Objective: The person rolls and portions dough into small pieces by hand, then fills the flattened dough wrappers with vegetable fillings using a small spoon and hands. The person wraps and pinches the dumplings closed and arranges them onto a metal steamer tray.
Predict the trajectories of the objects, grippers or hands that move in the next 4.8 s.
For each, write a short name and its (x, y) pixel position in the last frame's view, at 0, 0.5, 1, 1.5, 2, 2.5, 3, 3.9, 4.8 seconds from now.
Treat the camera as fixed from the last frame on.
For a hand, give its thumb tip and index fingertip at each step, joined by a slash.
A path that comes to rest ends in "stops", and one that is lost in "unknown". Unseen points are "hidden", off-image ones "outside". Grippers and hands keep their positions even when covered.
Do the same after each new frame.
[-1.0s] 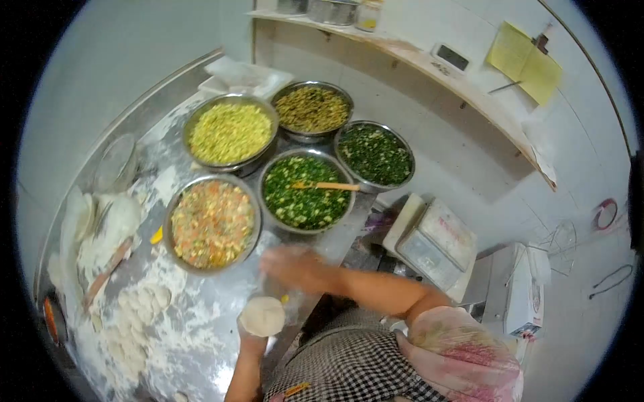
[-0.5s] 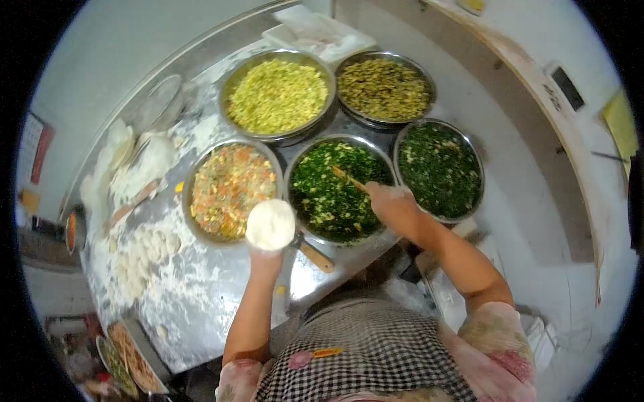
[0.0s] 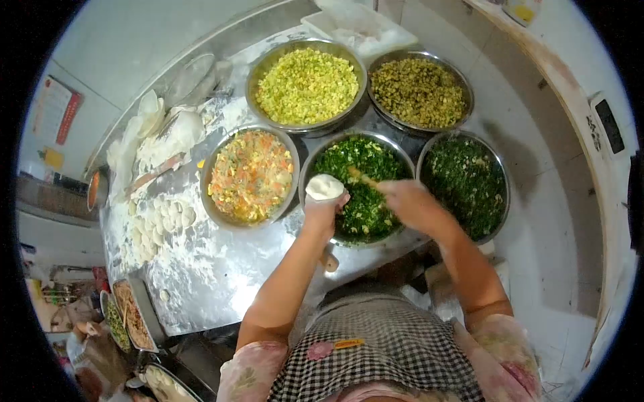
white dough wrapper (dumpling): (324, 188) (344, 189) (341, 194) (335, 187) (338, 193) (327, 186) (329, 198) (317, 206) (187, 354)
flat wooden filling spoon: (369, 182) (363, 207) (386, 212) (386, 200) (366, 211) (374, 183) (363, 172) (355, 198) (225, 360)
left hand: (342, 190)/(334, 179) (353, 193)/(339, 179) (350, 202)/(336, 179) (342, 199)/(331, 174) (345, 205)/(336, 179) (347, 191)/(330, 168) (345, 209)/(339, 177) (336, 214)/(331, 195) (196, 369)/(170, 344)
right hand: (391, 195)/(381, 191) (379, 221)/(369, 209) (388, 225)/(386, 224) (379, 212)/(377, 208) (356, 218)/(356, 214) (397, 212)/(384, 194) (357, 207)/(353, 187) (379, 205)/(370, 185) (187, 349)/(181, 343)

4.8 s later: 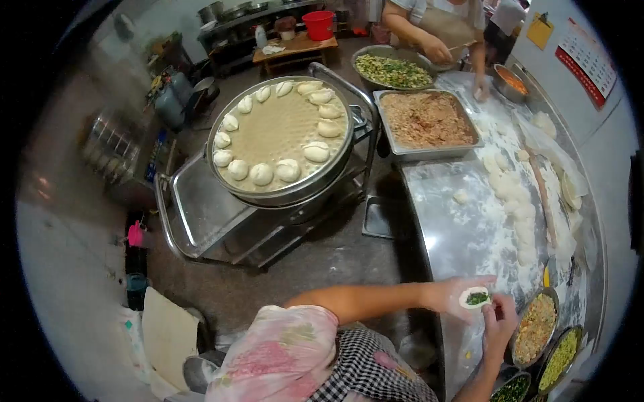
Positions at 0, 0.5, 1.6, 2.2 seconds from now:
white dough wrapper (dumpling): (475, 297) (445, 264) (388, 249) (275, 140)
flat wooden filling spoon: (513, 401) (507, 381) hidden hidden
left hand: (471, 322)/(495, 281) (447, 291)/(463, 236) (390, 221)/(397, 233) (274, 138)/(273, 132)
right hand: (487, 309)/(492, 300) (462, 267)/(462, 256) (453, 275)/(448, 273) (382, 226)/(378, 227)

